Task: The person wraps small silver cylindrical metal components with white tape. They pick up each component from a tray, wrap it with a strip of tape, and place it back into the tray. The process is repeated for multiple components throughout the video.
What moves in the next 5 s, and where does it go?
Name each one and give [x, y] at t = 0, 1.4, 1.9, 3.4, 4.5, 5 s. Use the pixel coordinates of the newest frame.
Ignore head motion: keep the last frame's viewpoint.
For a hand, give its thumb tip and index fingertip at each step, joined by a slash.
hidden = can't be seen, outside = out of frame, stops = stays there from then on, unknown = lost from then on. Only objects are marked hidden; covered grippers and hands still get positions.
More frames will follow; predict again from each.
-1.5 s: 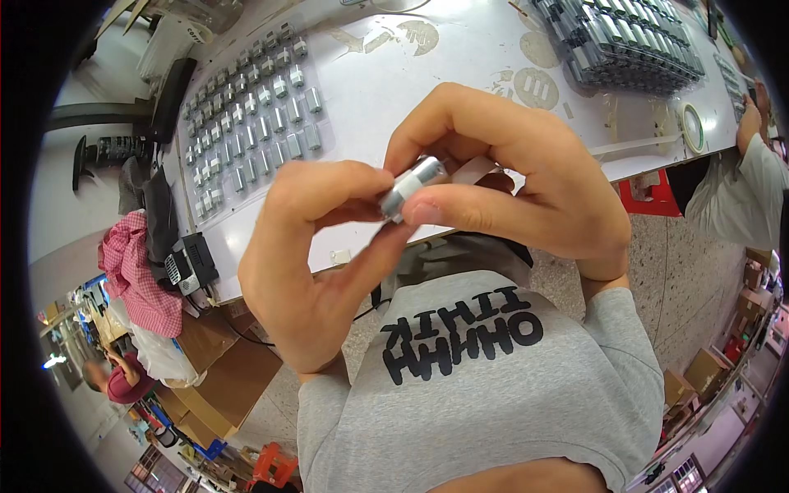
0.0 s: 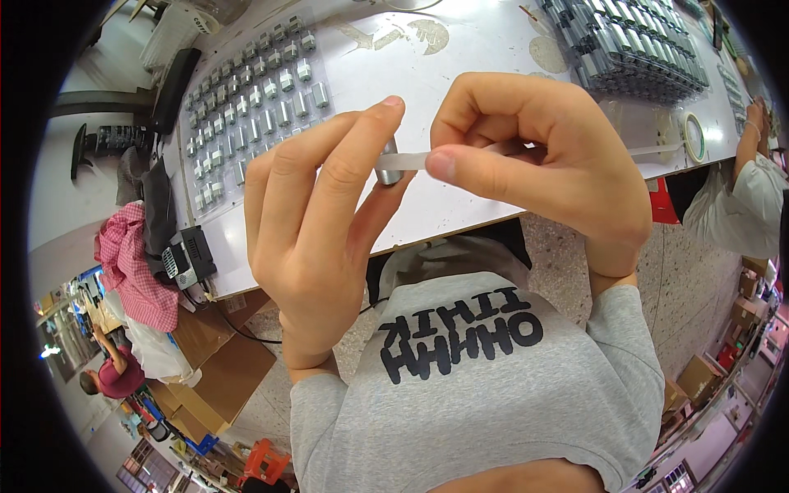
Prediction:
small silver cylindrical motor: [388, 161] [418, 181] [399, 186] [418, 153] [389, 131] [388, 150]
strip of white tape: [419, 161] hidden [485, 170] [482, 143] [424, 128] [420, 152]
left hand: [393, 180]/[389, 112] [445, 208]/[397, 126] [430, 222]/[377, 143] [419, 174]/[367, 100] [418, 154]/[374, 88] [414, 178]/[369, 104]
right hand: [447, 163]/[461, 163] [437, 182]/[433, 171] [453, 202]/[461, 180] [425, 157]/[438, 146] [441, 146]/[431, 130] [446, 153]/[445, 143]

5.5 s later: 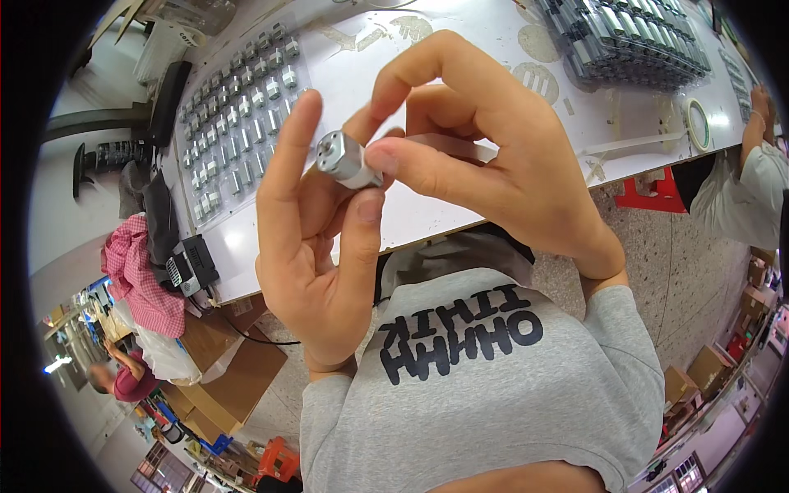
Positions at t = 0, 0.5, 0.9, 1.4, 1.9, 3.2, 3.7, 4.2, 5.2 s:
small silver cylindrical motor: [348, 163] [357, 146] [342, 155] [349, 161] [352, 155] [409, 176] [214, 201] [222, 192] hidden
strip of white tape: [450, 147] [431, 152] [417, 157] [375, 172] [442, 142] hidden [400, 156] [393, 168] [425, 155]
left hand: [364, 191]/[307, 111] [379, 163]/[347, 97] [360, 170]/[304, 101] [360, 179]/[317, 110] [338, 172]/[317, 106] [400, 184]/[422, 166] [222, 199]/[210, 194] [231, 190]/[217, 190] [235, 158]/[225, 145]
right hand: [392, 158]/[399, 119] [392, 154]/[395, 132] [398, 178]/[408, 152] [400, 170]/[403, 169] [388, 168]/[396, 159] [406, 240]/[398, 246] [415, 160]/[385, 146] [407, 169]/[369, 131] [437, 160]/[416, 153]

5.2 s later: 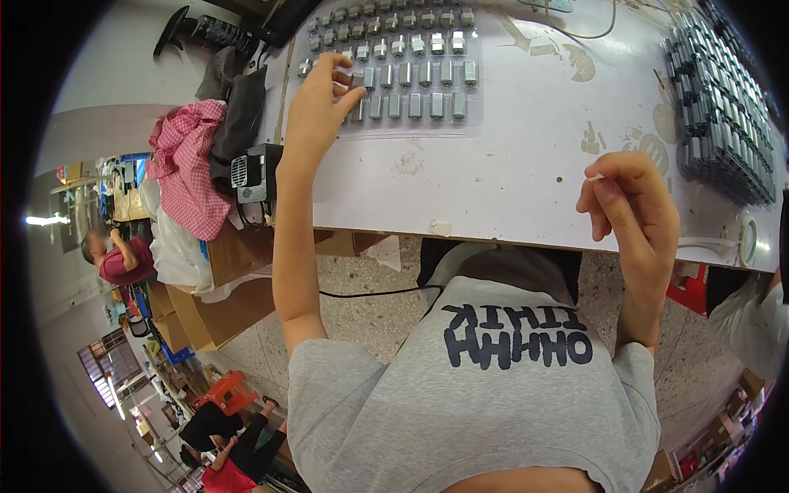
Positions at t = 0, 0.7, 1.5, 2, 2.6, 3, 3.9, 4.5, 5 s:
small silver cylindrical motor: [353, 80] [521, 151] [564, 208] [564, 207] [583, 224] [597, 186] [586, 207] [602, 210] [629, 177]
strip of white tape: [595, 179] [572, 181] [611, 219] [618, 214] [595, 230] [602, 226] [616, 218] [653, 205] [673, 209]
left hand: [359, 91]/[353, 74] [536, 180]/[524, 111] [567, 253]/[560, 171] [565, 234]/[574, 169] [585, 259]/[592, 173] [587, 222]/[589, 134] [586, 239]/[598, 163] [607, 257]/[607, 153] [612, 208]/[639, 121]
right hand: [602, 186]/[591, 173] [582, 192]/[581, 189] [585, 233]/[597, 230] [582, 224]/[597, 226] [607, 234]/[604, 210] [587, 219]/[596, 182] [635, 222]/[634, 226] [634, 214]/[633, 199] [630, 202]/[630, 173]

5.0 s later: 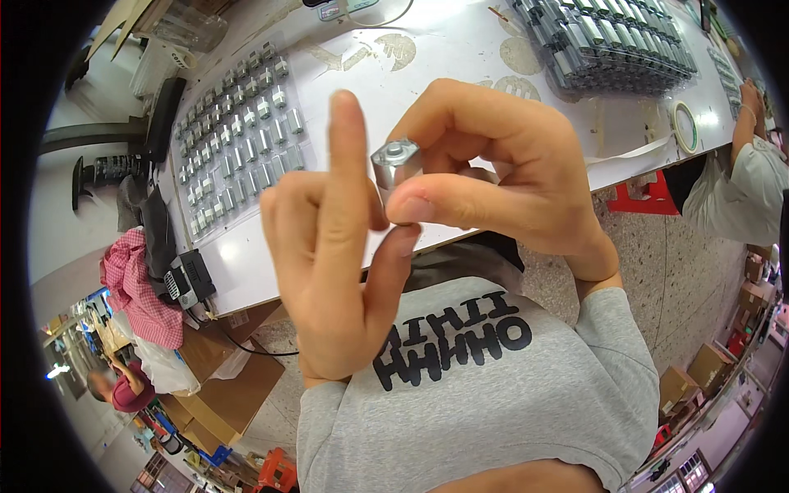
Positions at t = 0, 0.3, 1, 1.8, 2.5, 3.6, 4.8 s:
small silver cylindrical motor: [398, 173] [389, 196] [369, 227] [395, 180] [397, 210] [388, 163] [201, 200]
strip of white tape: [481, 173] [475, 166] [472, 164] [485, 153] [484, 161] hidden [470, 136]
left hand: [405, 212]/[353, 114] [391, 223]/[363, 148] [410, 264]/[342, 174] [420, 206]/[377, 125] [447, 245]/[356, 167] [397, 187]/[401, 147] [208, 196]/[195, 186]
right hand: [398, 206]/[393, 169] [415, 201]/[414, 173] [412, 197]/[421, 190] [405, 181]/[422, 173] [439, 194]/[441, 189] [430, 186]/[428, 169] [506, 108]/[485, 101]

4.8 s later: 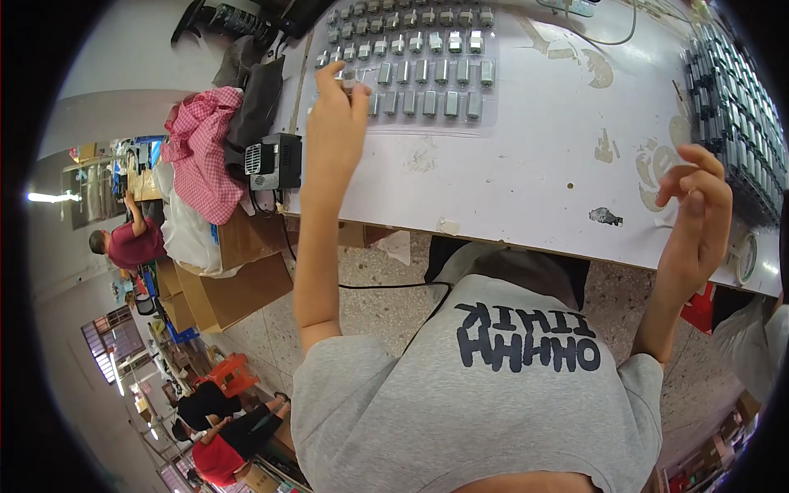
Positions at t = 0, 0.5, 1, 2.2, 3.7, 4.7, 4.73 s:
small silver cylindrical motor: [349, 86] [351, 78] [368, 75] [375, 73] stops
small silver cylindrical motor: [372, 105] [372, 105] [372, 105] [412, 106] [609, 219] [679, 245] [681, 245]
strip of white tape: [662, 189] [643, 167] [637, 165] [631, 206] [637, 231] [696, 255] [695, 256]
left hand: [360, 87]/[345, 71] [364, 81]/[350, 75] [373, 82]/[359, 84] [413, 122]/[409, 103] [580, 254]/[615, 192] [626, 256]/[691, 196] [627, 255]/[692, 204]
right hand: [695, 188]/[685, 173] [648, 173]/[653, 126] [639, 177]/[639, 133] [641, 210]/[635, 190] [600, 243]/[623, 237] [656, 258]/[675, 229] [655, 254]/[673, 229]

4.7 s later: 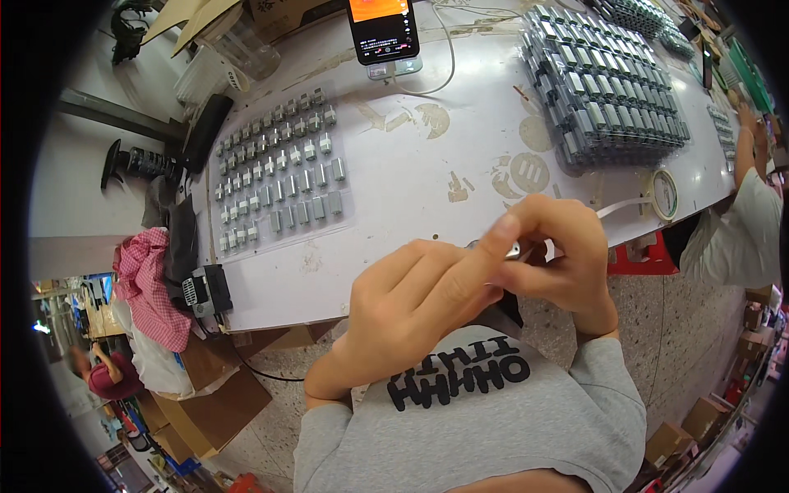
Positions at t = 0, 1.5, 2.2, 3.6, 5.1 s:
small silver cylindrical motor: [512, 251] [480, 248] [501, 243] [525, 216] [523, 211]
strip of white tape: [533, 253] [493, 248] [516, 239] [579, 220] [587, 216]
left hand: [476, 281]/[494, 216] [498, 300]/[478, 212] [487, 267]/[499, 211] [516, 242]/[530, 179] [523, 240]/[514, 179]
right hand: [481, 275]/[499, 242] [496, 245]/[492, 259] [521, 235]/[532, 243] [535, 229]/[531, 234] [553, 227]/[559, 225]

